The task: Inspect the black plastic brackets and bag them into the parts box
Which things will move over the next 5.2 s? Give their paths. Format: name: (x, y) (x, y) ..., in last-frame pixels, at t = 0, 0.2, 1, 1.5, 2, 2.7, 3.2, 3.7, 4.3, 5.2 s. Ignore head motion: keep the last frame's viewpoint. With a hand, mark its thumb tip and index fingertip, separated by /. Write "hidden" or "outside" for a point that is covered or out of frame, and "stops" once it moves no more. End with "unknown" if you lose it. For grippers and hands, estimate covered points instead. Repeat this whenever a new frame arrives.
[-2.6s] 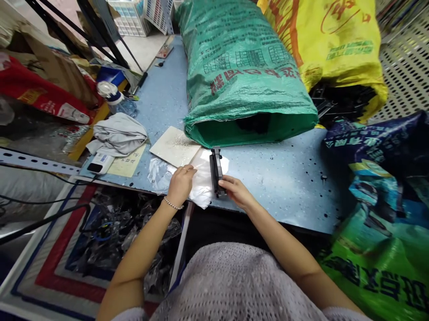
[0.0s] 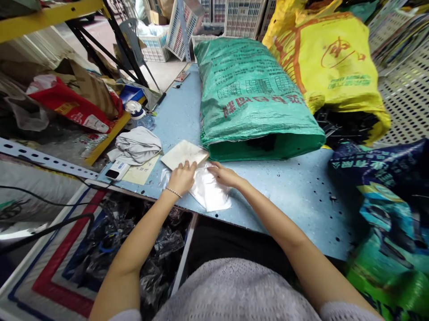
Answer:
black plastic bracket: hidden hidden (270, 173) (284, 195) (269, 184) (312, 198) stops
black plastic bracket: hidden hidden hidden hidden hidden (257, 179) (256, 183) (273, 195) (260, 177) (285, 203)
stack of clear plastic bags: (211, 188) (212, 187) (217, 182) stops
left hand: (190, 176)/(195, 163) (192, 182)/(197, 171) (253, 180)/(258, 174) (269, 196)/(262, 184) (253, 177)/(252, 183) (262, 173)/(261, 174) (264, 175)/(259, 178) (282, 204)/(279, 183) (267, 186)/(256, 161) (267, 183)/(262, 184)
right hand: (219, 177)/(206, 169) (227, 174)/(221, 166) (266, 193)/(257, 193) (273, 186)/(271, 189) (260, 196)/(259, 206) (274, 185)/(267, 185) (258, 203)/(257, 204) (278, 175)/(278, 191) (263, 189)/(261, 202) (268, 174)/(265, 175)

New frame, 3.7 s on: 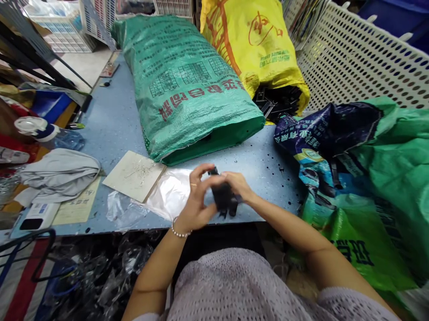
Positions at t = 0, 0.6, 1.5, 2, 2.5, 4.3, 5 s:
black plastic bracket: (222, 193) (207, 178) (238, 201) stops
black plastic bracket: hidden hidden (211, 189) (203, 187) (226, 200) stops
black plastic bracket: hidden hidden hidden hidden hidden (225, 137) (205, 187)
left hand: (226, 204)/(222, 181) (216, 184)/(202, 160) (216, 181)/(215, 181) (203, 175)/(205, 173) (217, 188)/(206, 174) (202, 182)/(192, 170) (216, 195)/(196, 167)
right hand: (224, 170)/(230, 184) (215, 187)/(218, 200) (216, 171)/(217, 171) (210, 208)/(212, 203) (207, 132)/(209, 139) (230, 143)/(226, 134) (213, 173)/(210, 168)

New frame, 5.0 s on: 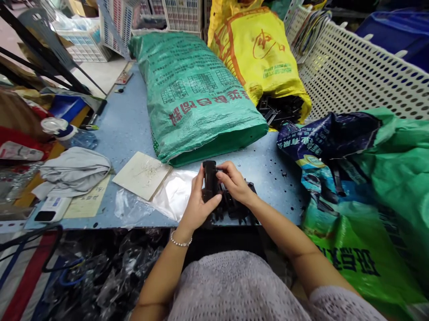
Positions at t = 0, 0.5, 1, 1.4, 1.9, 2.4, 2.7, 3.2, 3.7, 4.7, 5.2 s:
black plastic bracket: (249, 202) (249, 202) (249, 202) (249, 202) (249, 202) (256, 187) (263, 188) stops
black plastic bracket: (222, 181) (222, 181) (222, 181) (222, 181) (222, 181) (222, 181) (222, 181) (222, 181) (222, 181) (222, 181) (209, 188)
black plastic bracket: (210, 185) (209, 184) (203, 200) (206, 184) (201, 186) (212, 190) (211, 193) (205, 182) (181, 178) (129, 251) hidden
clear plastic bag: hidden hidden hidden hidden hidden hidden hidden (186, 194) (175, 192) (134, 251) hidden
left hand: (220, 194)/(201, 167) (216, 191)/(202, 167) (215, 194)/(215, 184) (215, 191)/(202, 168) (206, 182)/(202, 173) (216, 185)/(213, 181) (201, 189)/(208, 183) (182, 194)/(182, 197) (166, 193)/(172, 192) (141, 275)/(150, 256) unknown
right hand: (217, 173)/(214, 169) (218, 168)/(219, 181) (218, 186)/(224, 186) (214, 175)/(220, 178) (209, 215)/(213, 208) (250, 188)/(249, 177) (222, 213)/(220, 194) (211, 198)/(208, 192) (188, 186)/(187, 185) (208, 207)/(194, 201) (220, 184)/(213, 179)

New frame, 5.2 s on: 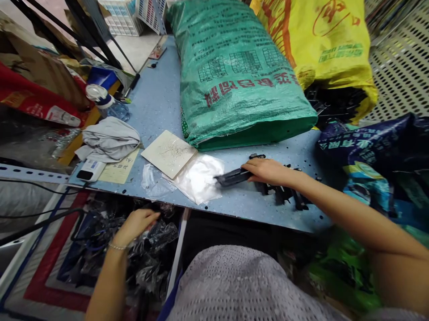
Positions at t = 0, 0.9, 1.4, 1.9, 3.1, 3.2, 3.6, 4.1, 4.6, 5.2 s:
black plastic bracket: (282, 193) (282, 193) (282, 193) (282, 193) (282, 193) (282, 193) (282, 193) (262, 181) (248, 180) (247, 180)
black plastic bracket: (260, 183) (260, 183) (260, 183) (253, 176) (209, 183) (210, 180) (180, 219) hidden hidden hidden
black plastic bracket: (234, 177) (205, 186) (178, 192) hidden hidden hidden hidden hidden hidden hidden
clear plastic bag: hidden (201, 178) (179, 190) hidden hidden hidden hidden hidden hidden hidden
clear plastic bag: hidden hidden hidden hidden (204, 176) (206, 176) (179, 213) hidden hidden hidden
right hand: (246, 176)/(239, 170) (213, 194)/(213, 191) (209, 222)/(195, 208) (257, 168)/(250, 166) (218, 198)/(219, 172) (216, 194)/(220, 168) (219, 220)/(206, 206) (257, 182)/(245, 173) (249, 188)/(236, 183) (216, 160)/(215, 158)

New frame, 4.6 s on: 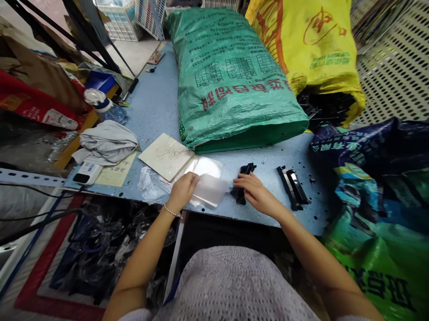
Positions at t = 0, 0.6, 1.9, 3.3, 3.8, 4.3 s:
black plastic bracket: (245, 182) (243, 182) (243, 182) (210, 174) (174, 212) hidden
stack of clear plastic bags: (205, 173) (195, 177) (196, 179) (201, 174) stops
clear plastic bag: (210, 189) hidden hidden (208, 172) (176, 209) hidden
left hand: (199, 180)/(199, 181) (172, 171)/(169, 159) (172, 180)/(176, 169) (205, 197)/(217, 187) (174, 229)/(179, 212) (153, 235)/(145, 245)
right hand: (245, 190)/(232, 185) (213, 162)/(212, 161) (215, 170)/(216, 165) (213, 176)/(213, 167) (225, 201)/(221, 198) (290, 195)/(295, 195)

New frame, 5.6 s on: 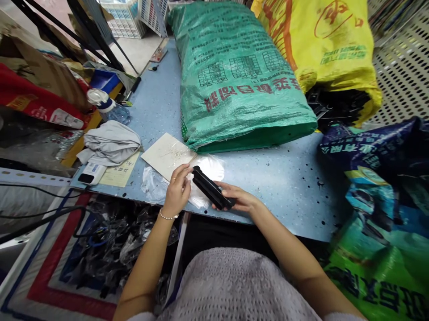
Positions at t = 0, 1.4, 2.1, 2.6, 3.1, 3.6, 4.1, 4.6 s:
black plastic bracket: hidden hidden hidden hidden (259, 194) (251, 198) (280, 215) (241, 184)
bunch of black plastic brackets: hidden hidden hidden (233, 139) (242, 153) stops
green woven sack: (236, 76) (236, 76) (231, 63) (241, 70) (244, 79) stops
clear plastic bag: (198, 185) (164, 236) hidden hidden hidden hidden hidden hidden
left hand: (187, 182)/(193, 170) (177, 229)/(177, 232) (220, 94)/(208, 87) (235, 123)/(223, 121) (263, 183)/(262, 176) (262, 191)/(254, 188) (289, 264)/(286, 222) (257, 194)/(241, 165)
right hand: (222, 193)/(211, 183) (238, 172)/(235, 163) unknown

